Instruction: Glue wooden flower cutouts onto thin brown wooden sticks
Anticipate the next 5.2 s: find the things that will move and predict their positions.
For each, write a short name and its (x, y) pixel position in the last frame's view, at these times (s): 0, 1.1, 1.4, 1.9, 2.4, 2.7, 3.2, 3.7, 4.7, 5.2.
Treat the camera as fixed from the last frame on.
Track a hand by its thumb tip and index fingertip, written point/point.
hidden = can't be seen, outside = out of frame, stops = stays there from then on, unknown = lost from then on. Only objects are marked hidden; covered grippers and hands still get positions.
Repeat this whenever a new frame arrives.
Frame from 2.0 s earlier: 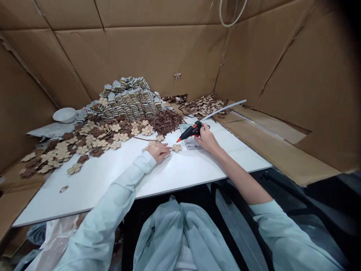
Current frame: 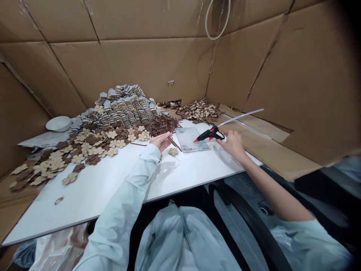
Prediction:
light wooden flower cutout: (173, 152) (173, 152) (176, 149) (177, 150) (173, 144) (170, 140) (170, 142) stops
thin brown stick: (175, 145) (183, 145) (182, 148) (182, 147) (181, 145) (180, 147) (177, 152) stops
left hand: (170, 133)/(170, 134) (172, 147)/(171, 148) (172, 149)/(171, 150) (175, 151)/(172, 152) unknown
right hand: (218, 139)/(224, 134) (179, 142)/(181, 146) (178, 144)/(180, 147) (180, 145)/(181, 148) (178, 141)/(178, 143) (177, 142)/(177, 144) (175, 150)/(176, 153) (176, 146)/(180, 150) (177, 146)/(178, 149) (179, 148)/(179, 151)

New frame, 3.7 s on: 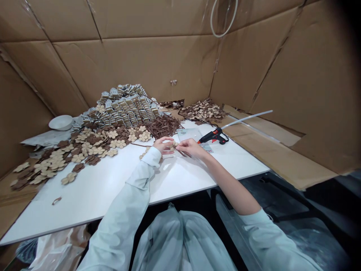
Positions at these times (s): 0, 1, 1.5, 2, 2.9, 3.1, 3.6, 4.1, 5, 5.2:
left hand: (176, 142)/(173, 140) (177, 145)/(174, 144) (177, 144)/(173, 144) (176, 147)/(173, 144) (178, 149)/(175, 147) (179, 147)/(176, 147) (180, 148)/(177, 148) (180, 144)/(178, 147) (180, 145)/(179, 145) (181, 148)/(179, 144)

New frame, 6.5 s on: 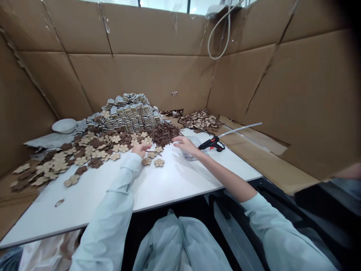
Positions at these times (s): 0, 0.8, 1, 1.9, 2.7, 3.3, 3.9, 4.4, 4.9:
black hot glue gun: (210, 143) (210, 143) (210, 143) (209, 143) (188, 144) (185, 146) (198, 141) (204, 144) (208, 143)
light wooden flower cutout: (147, 162) (157, 162) (157, 161) (157, 161) (174, 160) stops
thin brown stick: (151, 151) (156, 150) (155, 153) (154, 167) (160, 175) (175, 173) (172, 170) (177, 150) (172, 146)
left hand: (145, 153)/(151, 147) (157, 153)/(159, 149) (146, 152)/(150, 147) (152, 168)/(154, 161) (170, 158)/(163, 164) (177, 165)/(169, 158) (174, 158)/(167, 151) (169, 144)/(173, 137) (168, 144)/(171, 138)
right hand: (175, 144)/(173, 140) (165, 171)/(160, 169) (172, 162)/(173, 164) (210, 149)/(212, 148) (193, 149)/(193, 146) (192, 150)/(190, 146) (199, 145)/(201, 141) (207, 149)/(213, 146) (171, 143)/(171, 148)

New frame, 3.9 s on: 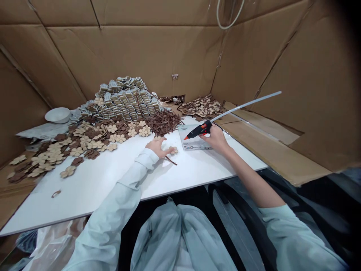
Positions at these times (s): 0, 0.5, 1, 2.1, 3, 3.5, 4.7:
black hot glue gun: (199, 130) (206, 133) (209, 132) stops
thin brown stick: (171, 160) (175, 140) (170, 136) (173, 144) (164, 146) (167, 145) (176, 143)
left hand: (173, 148)/(166, 140) (167, 133)/(172, 126) (166, 133)/(169, 127) (167, 134)/(166, 134) (167, 133)/(164, 134) (168, 133)/(166, 134) (171, 147)/(169, 147)
right hand: (200, 134)/(203, 129) (209, 138)/(216, 135) (170, 132)/(169, 138) (169, 138)/(168, 136) (168, 141)/(168, 139) (167, 138)/(164, 138) (174, 135)/(174, 137)

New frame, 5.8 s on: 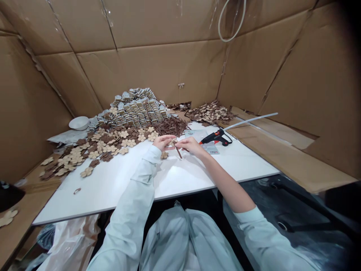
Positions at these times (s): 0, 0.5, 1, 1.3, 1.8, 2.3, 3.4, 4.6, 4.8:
right hand: (176, 145)/(175, 147) (177, 145)/(176, 148) (176, 146)/(175, 147) (176, 146)/(176, 148) (178, 143)/(177, 146) (176, 144)/(176, 141) stops

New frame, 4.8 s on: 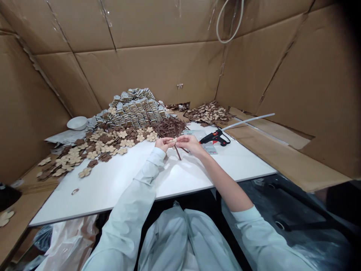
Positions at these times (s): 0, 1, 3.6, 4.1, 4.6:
light wooden flower cutout: (173, 142) (174, 141) (180, 132) (172, 145) (167, 143)
thin brown stick: (178, 152) (179, 153) (175, 145) (178, 151) (175, 146)
left hand: (179, 143)/(175, 140) (179, 144)/(175, 140) (174, 139)/(174, 137) (175, 141)/(174, 141) (168, 137)/(169, 139)
right hand: (177, 145)/(177, 141) (177, 145)/(179, 141) (181, 131)/(182, 129) (177, 135)/(177, 133) (176, 139)/(178, 138)

